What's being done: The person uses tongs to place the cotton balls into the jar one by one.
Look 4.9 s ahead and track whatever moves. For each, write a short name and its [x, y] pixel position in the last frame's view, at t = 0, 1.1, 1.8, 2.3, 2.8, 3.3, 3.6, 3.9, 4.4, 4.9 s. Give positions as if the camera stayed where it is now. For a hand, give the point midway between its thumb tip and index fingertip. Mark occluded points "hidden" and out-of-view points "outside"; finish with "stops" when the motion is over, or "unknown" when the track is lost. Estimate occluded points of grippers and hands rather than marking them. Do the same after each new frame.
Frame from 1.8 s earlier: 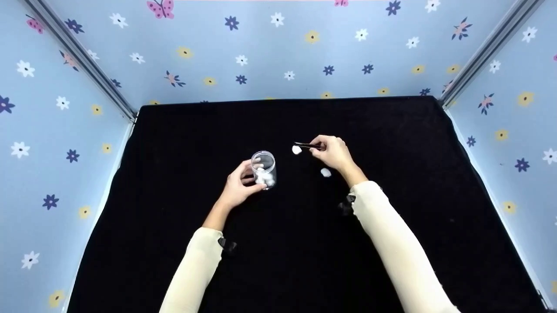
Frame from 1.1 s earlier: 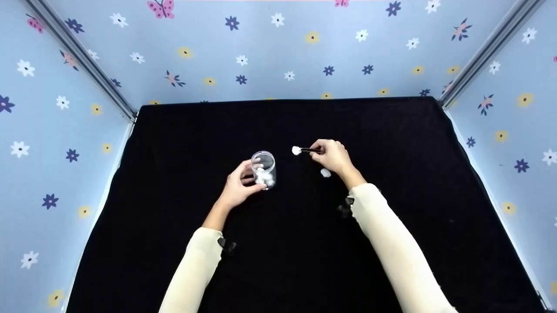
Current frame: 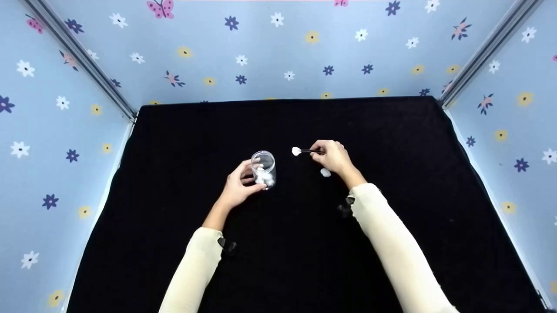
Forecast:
metal tongs: [311, 151] [315, 146] [316, 145] [317, 143] [314, 141] [309, 140] [304, 141] [298, 143] [290, 146] [283, 152]
white cotton ball: [296, 151] [299, 146] [300, 144] [299, 142] [296, 140] [289, 140] [284, 140] [278, 142] [269, 146] [262, 152]
right hand: [305, 149] [310, 144] [313, 143] [312, 141] [310, 139] [304, 138] [300, 139] [295, 141] [286, 143] [279, 149]

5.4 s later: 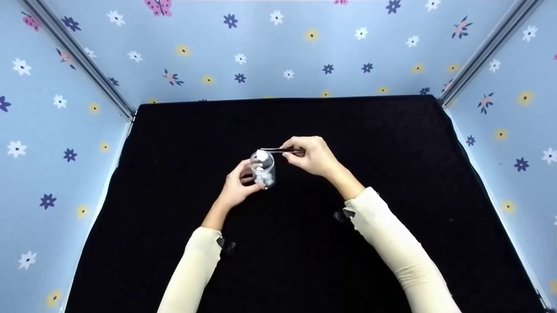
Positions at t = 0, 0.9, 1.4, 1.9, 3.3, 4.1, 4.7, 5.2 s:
metal tongs: [283, 150] [294, 148] [309, 148] [321, 150] [344, 156] [340, 163] [340, 168] [340, 170]
right hand: [278, 148] [290, 146] [304, 146] [316, 148] [338, 154] [336, 161] [334, 166] [334, 168]

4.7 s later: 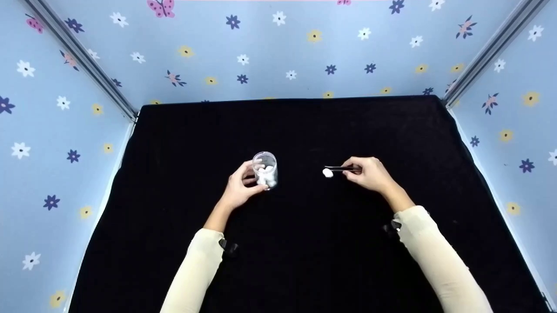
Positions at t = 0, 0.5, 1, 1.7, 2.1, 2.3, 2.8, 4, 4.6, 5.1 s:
metal tongs: [343, 169] [343, 171] [343, 172] [344, 170] [344, 167] [345, 164] [346, 157] [338, 147] [327, 145] [318, 144]
white cotton ball: [327, 173] [327, 173] [328, 175] [327, 174] [327, 169] [328, 166] [328, 159] [319, 148] [307, 146] [298, 146]
right hand: [337, 167] [337, 169] [337, 171] [337, 169] [337, 165] [338, 163] [340, 155] [331, 145] [320, 143] [311, 142]

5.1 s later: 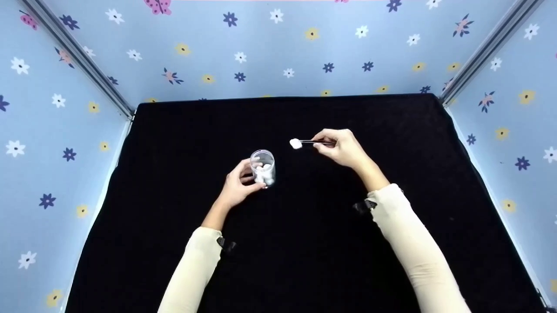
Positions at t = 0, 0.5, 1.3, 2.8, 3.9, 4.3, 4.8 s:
metal tongs: [316, 142] [308, 141] [289, 143] [283, 147] [313, 145] [322, 142] [323, 141]
white cotton ball: [296, 143] [287, 143] [269, 147] hidden hidden hidden hidden
right hand: [308, 140] [299, 139] [282, 142] [278, 146] [308, 144] [315, 141] [316, 140]

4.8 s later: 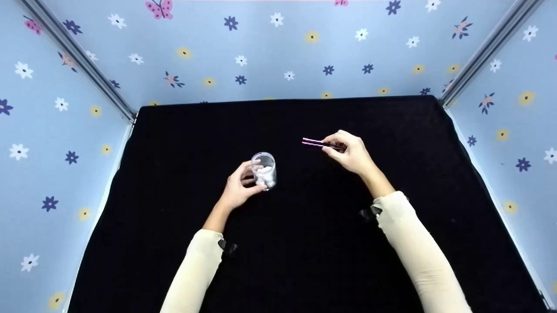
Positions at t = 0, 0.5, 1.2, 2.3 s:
metal tongs: [324, 143] [325, 143] [329, 143] [326, 162]

